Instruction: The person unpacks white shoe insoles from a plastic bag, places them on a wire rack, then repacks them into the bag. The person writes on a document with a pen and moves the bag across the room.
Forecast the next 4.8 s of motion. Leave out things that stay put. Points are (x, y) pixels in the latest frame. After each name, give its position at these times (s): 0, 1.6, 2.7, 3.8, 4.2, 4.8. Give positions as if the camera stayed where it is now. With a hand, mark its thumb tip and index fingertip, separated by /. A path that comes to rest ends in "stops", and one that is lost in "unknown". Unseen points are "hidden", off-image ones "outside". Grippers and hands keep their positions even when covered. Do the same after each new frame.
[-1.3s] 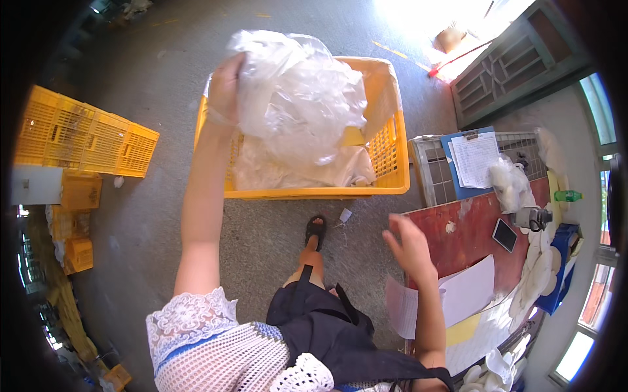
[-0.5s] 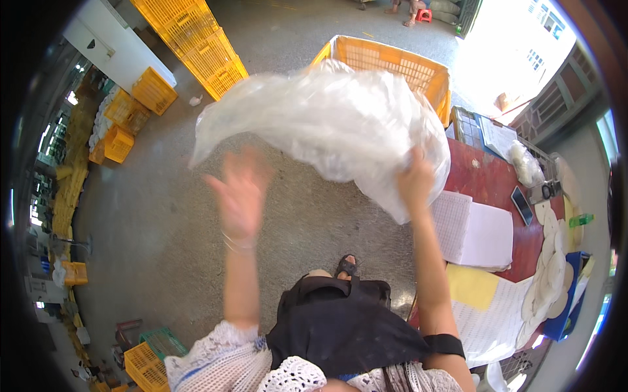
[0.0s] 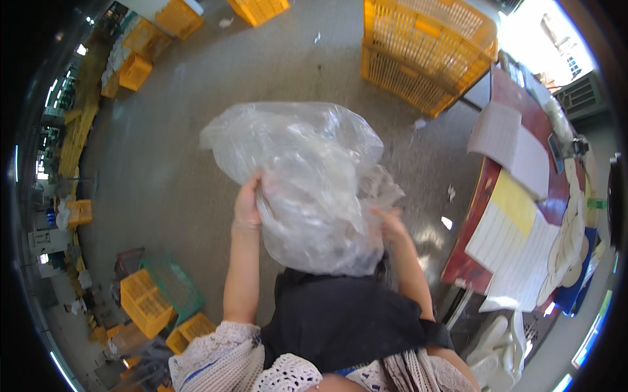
clear plastic bag: (306, 186) (289, 239) (310, 271) (312, 228) (310, 261) (433, 206)
left hand: (256, 171)/(267, 165) (281, 307)/(278, 299) (307, 296)/(312, 280) (273, 288)/(272, 282) (232, 267)/(227, 263) (337, 179)/(338, 163)
right hand: (373, 205)/(387, 205) (417, 275)/(417, 268) (386, 225)/(374, 194) (414, 267)/(415, 263) (425, 248)/(427, 238) (537, 249)/(539, 231)

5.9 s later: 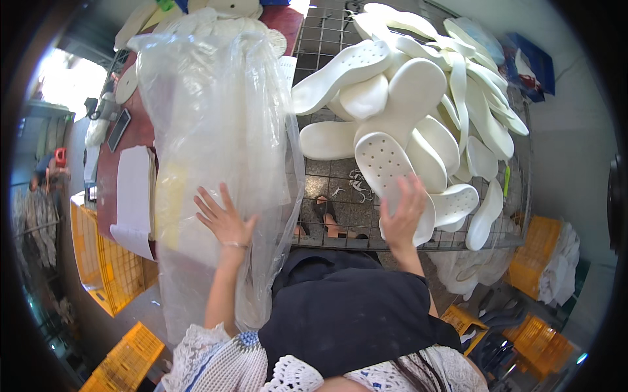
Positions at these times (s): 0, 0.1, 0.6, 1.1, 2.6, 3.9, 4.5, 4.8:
clear plastic bag: (224, 176) (216, 163) stops
stack of white insoles: hidden hidden (394, 108) (331, 195) (325, 174) (377, 159) (295, 194) (243, 191)
left hand: (240, 215)/(216, 184) (221, 203)/(199, 173) (229, 150)/(239, 146) (311, 200)/(323, 201) (295, 182)/(316, 179) (323, 142)/(351, 151) (257, 186)/(289, 170) (206, 196)/(229, 168)
right hand: (386, 195)/(395, 180) (396, 186)/(407, 172) (394, 118)/(411, 113) (407, 172)/(413, 155) (464, 162)/(471, 144) (477, 207)/(470, 192) (498, 132)/(500, 124) (448, 170)/(439, 156)

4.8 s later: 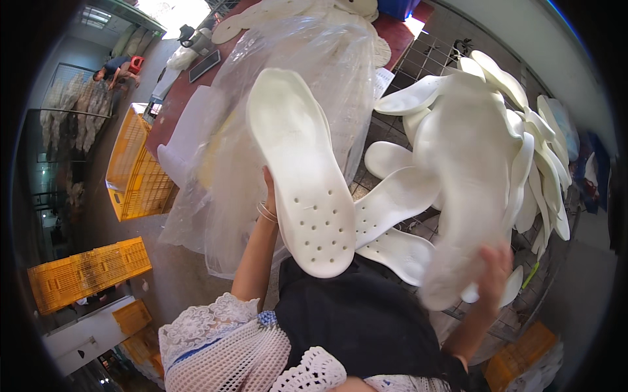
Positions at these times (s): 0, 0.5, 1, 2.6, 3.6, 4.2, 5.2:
clear plastic bag: (250, 147) (250, 147) (250, 147) (255, 131) (260, 135) (270, 137) (270, 137)
stack of white insoles: (299, 171) (303, 146) (302, 144) (298, 137) (248, 66) stops
stack of white insoles: hidden hidden hidden hidden hidden (372, 223) (339, 228)
left hand: (263, 161)/(294, 145) (256, 184)/(271, 173) (331, 176)/(281, 144) (205, 120)/(201, 101) (292, 204)/(294, 193) (361, 224)/(367, 215) (323, 214)/(332, 226)
right hand: (484, 239)/(483, 223) (340, 134)/(313, 109) (346, 194)/(343, 179) (339, 182)/(343, 153) (385, 160)/(396, 140) (446, 259)/(466, 249) (421, 137)/(436, 125)

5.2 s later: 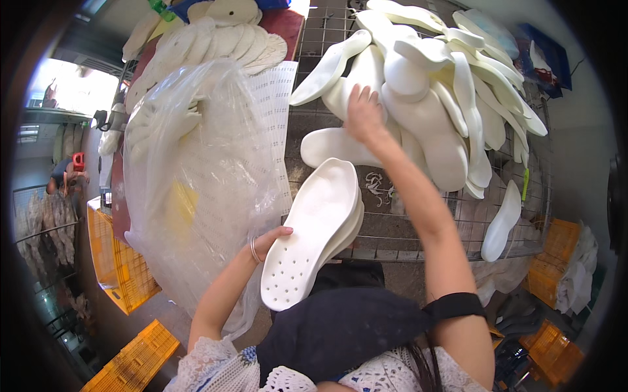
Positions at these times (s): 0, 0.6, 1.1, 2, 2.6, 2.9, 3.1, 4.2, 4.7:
clear plastic bag: (201, 186) (201, 186) (201, 186) (194, 196) (180, 184) (205, 176) (198, 183) stops
stack of white insoles: (312, 233) (298, 225) (178, 227) (226, 177) (181, 185) (172, 170) stops
stack of white insoles: hidden hidden hidden hidden hidden hidden hidden (346, 131) (376, 224)
white perforated insole: (330, 67) (330, 67) (330, 67) (330, 67) (330, 67) (330, 67) (329, 71) (285, 38) (285, 38)
white perforated insole: hidden hidden hidden hidden hidden hidden hidden (397, 132) (403, 159)
left hand: (289, 228)/(305, 234) (262, 211)/(290, 213) (158, 249)/(178, 225) (179, 201)/(153, 192) (118, 216)/(122, 195) (109, 197)/(105, 189) (233, 164)/(246, 159) (310, 153)/(308, 136) (367, 220)/(365, 207)
right hand: (349, 109)/(357, 90) (412, 127)/(439, 94) (312, 123)/(285, 115) (209, 189)/(206, 140) (165, 189)/(160, 177) (302, 90)/(319, 69) (342, 77)/(345, 70) (415, 182)/(423, 150) (473, 212)/(474, 187)

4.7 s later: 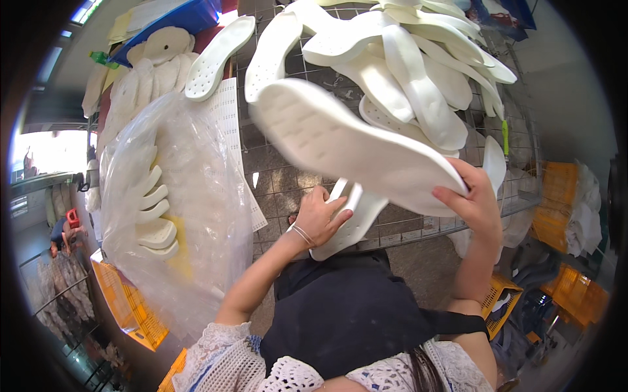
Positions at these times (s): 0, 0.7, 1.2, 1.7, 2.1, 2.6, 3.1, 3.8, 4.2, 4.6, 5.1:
clear plastic bag: (177, 211) (177, 211) (177, 211) (177, 211) (177, 211) (177, 211) (177, 211) (177, 211) (183, 215) (180, 218) (189, 235)
stack of white insoles: (152, 216) (152, 216) (152, 216) (152, 216) (152, 216) (152, 216) (152, 216) (152, 216) (157, 192) (156, 207) (156, 207)
stack of white insoles: (348, 218) (285, 214) (297, 207) (290, 197) (281, 201) (232, 228) (236, 240) (212, 224) (208, 261) (190, 250) (165, 258)
white perforated insole: (358, 147) (367, 170) stops
white perforated insole: (422, 88) (433, 97) (392, 218) stops
left hand: (338, 215)/(334, 202) (276, 220)/(281, 209) (289, 219)/(303, 215) (253, 202)/(285, 192) (239, 209)/(277, 194) (246, 242)/(199, 231) (244, 259)/(229, 251) (199, 256)/(200, 246) (153, 221)/(156, 217) (170, 283)/(158, 284) (187, 318)/(189, 303)
right hand: (435, 192)/(432, 164) (481, 137)/(474, 120) (398, 77)/(402, 63) (424, 128)/(422, 106) (411, 133)/(411, 117) (282, 235)/(281, 226) (284, 243)/(281, 229) (276, 245)/(268, 196) (274, 256)/(252, 220) (246, 237)/(228, 211) (192, 250)/(180, 231)

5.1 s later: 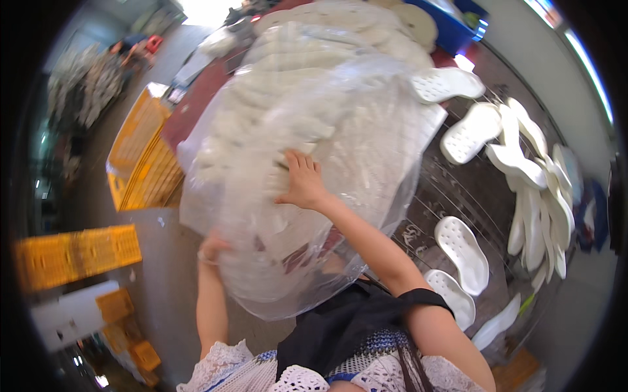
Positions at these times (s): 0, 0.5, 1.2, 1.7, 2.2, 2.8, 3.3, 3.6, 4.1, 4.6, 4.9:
clear plastic bag: (299, 171) (334, 145) (334, 145) (334, 145) (334, 145) (334, 145) (334, 145) (289, 154) (277, 162) (288, 174) (310, 159)
stack of white insoles: (260, 167) (275, 168) stops
stack of white insoles: hidden hidden (401, 202) (393, 219) (416, 232) (434, 246) (453, 260) (346, 258) (353, 221) (265, 220) (269, 205)
white perforated insole: (471, 132) (451, 152) hidden hidden hidden hidden hidden hidden hidden hidden hidden
white perforated insole: (462, 255) (462, 255) (496, 221) hidden hidden hidden hidden hidden hidden hidden hidden
white perforated insole: (451, 297) (451, 297) (451, 297) (483, 288) hidden hidden hidden hidden hidden hidden hidden
left hand: (230, 239)/(242, 226) (410, 112)/(412, 95) (405, 210)/(399, 210) (410, 214)/(408, 219) (431, 215)/(429, 218) (429, 262)/(424, 229) (367, 233)/(362, 220) (238, 223)/(208, 209) (318, 261)/(301, 232) (258, 258)/(235, 236) (322, 240)/(330, 212)
right hand: (288, 185)/(295, 161) (450, 171)/(451, 171) (492, 241)/(499, 227) (466, 298)/(500, 289) (476, 326)/(484, 325) (457, 263)/(472, 251) (460, 251)/(498, 233) (354, 280)/(326, 201) (304, 233)/(292, 178) (306, 243)/(291, 214) (347, 231)/(345, 226)

